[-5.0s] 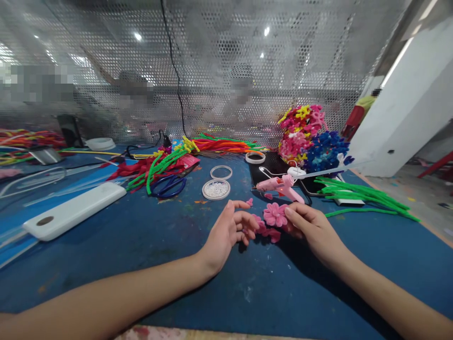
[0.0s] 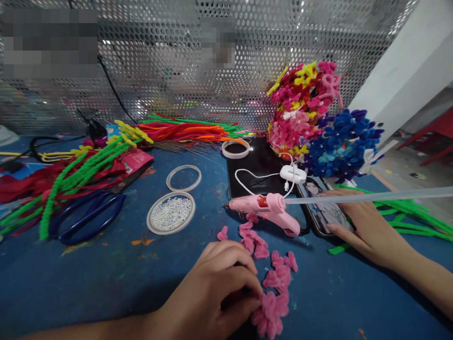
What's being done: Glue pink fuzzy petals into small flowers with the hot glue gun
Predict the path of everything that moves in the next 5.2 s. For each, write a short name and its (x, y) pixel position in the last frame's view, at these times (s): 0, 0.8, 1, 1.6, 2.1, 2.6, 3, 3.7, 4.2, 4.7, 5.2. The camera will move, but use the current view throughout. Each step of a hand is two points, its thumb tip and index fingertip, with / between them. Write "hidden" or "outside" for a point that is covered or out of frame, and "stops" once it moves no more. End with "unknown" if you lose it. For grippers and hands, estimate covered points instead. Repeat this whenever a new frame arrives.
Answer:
pink fuzzy flower: (271, 314) (272, 319) (271, 319) (268, 308) (267, 297) (264, 277) (257, 269) (265, 271) (265, 269) (268, 274) (265, 269)
left hand: (255, 299)/(264, 303) (257, 310)/(263, 310) (253, 303)/(260, 309) (246, 296)/(257, 304) (250, 285)/(251, 304) (247, 266)/(245, 276) (247, 264)/(243, 272) (256, 279)/(265, 271) (252, 271)/(249, 274) (252, 275)/(251, 277) (250, 267)/(246, 272)
right hand: (327, 224)/(320, 201) (318, 226)/(312, 193) (336, 224)/(324, 200) (323, 222)/(314, 194) (345, 205)/(331, 197) (300, 283)/(293, 274) (270, 275)/(283, 295) (269, 276)/(270, 287) (322, 205)/(315, 224) (336, 180)/(322, 189) (340, 181)/(326, 190)

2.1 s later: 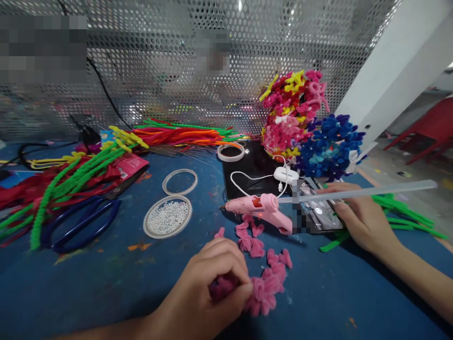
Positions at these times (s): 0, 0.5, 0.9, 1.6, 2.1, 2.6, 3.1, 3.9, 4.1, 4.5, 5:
pink fuzzy flower: (263, 294) (260, 275) (254, 267) (260, 269) (261, 267) (264, 271) (260, 267) (265, 274) (265, 272) (265, 278) (265, 285)
left hand: (247, 283)/(248, 301) (243, 265)/(242, 275) (243, 263)/(239, 271) (252, 276)/(260, 268) (249, 270)/(246, 273) (249, 273)/(247, 276) (246, 266)/(242, 271) (251, 272)/(240, 278) (250, 271)/(242, 276) (254, 280)/(241, 276) (253, 284)/(237, 283)
right hand: (334, 203)/(322, 196) (293, 278)/(287, 270) (266, 273)/(278, 291) (264, 273)/(266, 284) (312, 204)/(306, 222) (325, 180)/(314, 189) (329, 181)/(317, 190) (328, 182)/(317, 193) (334, 188)/(326, 204) (301, 296)/(311, 307) (283, 311)/(296, 300)

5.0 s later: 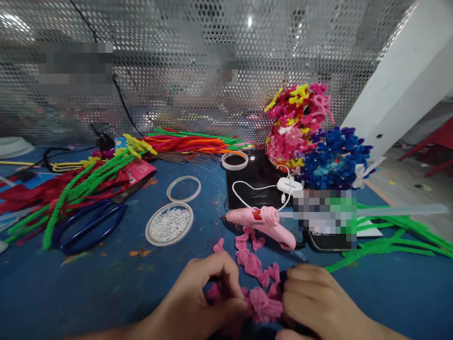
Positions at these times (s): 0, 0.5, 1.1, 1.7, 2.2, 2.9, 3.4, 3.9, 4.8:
left hand: (251, 303)/(234, 299) (249, 306)/(232, 301) (249, 307)/(229, 305) (252, 298)/(231, 307) (252, 298)/(234, 303) (249, 308)/(237, 307) (248, 309)/(239, 308) stops
right hand: (281, 338)/(297, 325) (278, 332)/(296, 321) (277, 334)/(296, 322) (275, 331)/(294, 325) (279, 324)/(298, 329) (328, 199)/(320, 197) (362, 217)/(343, 215) (342, 235)/(329, 225) (332, 243)/(318, 218)

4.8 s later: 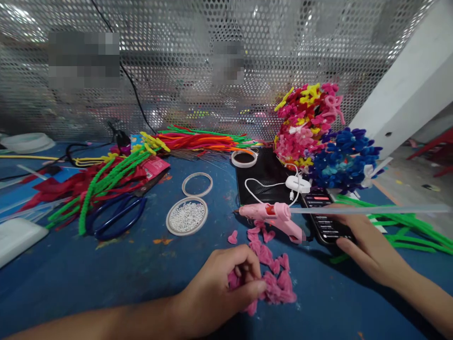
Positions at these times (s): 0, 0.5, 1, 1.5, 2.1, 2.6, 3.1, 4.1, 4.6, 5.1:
left hand: (265, 286)/(258, 287) (264, 283)/(260, 286) (262, 278)/(261, 282) (261, 280)/(262, 284) (266, 295)/(265, 280) (270, 297)/(276, 292) (264, 278)/(259, 280) (261, 284)/(258, 287) (262, 276)/(260, 280) (270, 281)/(259, 284)
right hand: (338, 235)/(325, 213) (343, 216)/(336, 194) (365, 226)/(348, 224) (368, 245)/(353, 249) (327, 282)/(347, 284) (304, 288)/(322, 304) (312, 273)/(321, 286) (335, 255)/(331, 242) (319, 284)/(311, 287) (310, 331)/(296, 319)

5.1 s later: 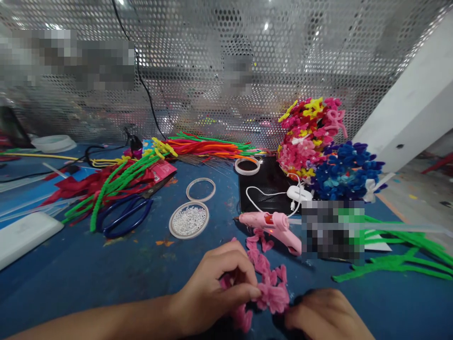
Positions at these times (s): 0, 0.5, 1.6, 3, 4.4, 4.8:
pink fuzzy flower: (273, 297) (270, 281) (268, 287) (269, 285) (264, 275) (267, 276)
left hand: (265, 290)/(254, 293) (259, 290)/(256, 288) (257, 285)/(253, 283) (260, 287)/(250, 284) (259, 274)/(251, 276) (260, 274)/(252, 277)
right hand: outside/(291, 333) (280, 290)/(281, 294) (283, 291)/(276, 291) (285, 295)/(276, 292) (327, 255)/(336, 225) (333, 252)/(341, 225)

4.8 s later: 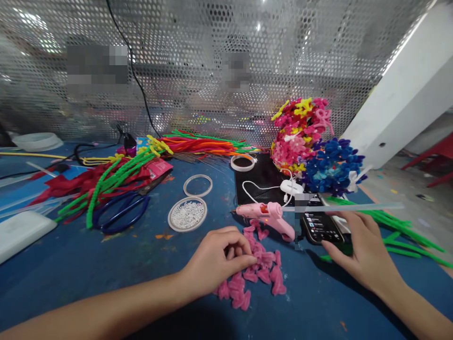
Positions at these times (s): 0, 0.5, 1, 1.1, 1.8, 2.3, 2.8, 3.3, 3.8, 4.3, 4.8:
pink fuzzy flower: (263, 260) (264, 261) (264, 255) (263, 252) (271, 260) (278, 304) (222, 260) (186, 232) (213, 214) (222, 215) (260, 289)
left hand: (256, 259)/(249, 262) (258, 261)/(250, 262) (256, 254)/(249, 256) (256, 252)/(248, 254) (264, 255)/(257, 256) (286, 293)/(278, 303) (258, 283)/(249, 284) (170, 246)/(185, 245) (208, 224)/(210, 223) (213, 225)/(218, 221) (245, 304)/(240, 299)
right hand: (322, 237)/(328, 214) (320, 235)/(325, 208) (335, 233)/(331, 209) (345, 232)/(335, 211) (342, 226)/(330, 215) (355, 230)/(339, 215) (355, 229)/(336, 217) (359, 227)/(337, 217) (363, 230)/(346, 210) (344, 270)/(351, 289) outside/(268, 321)

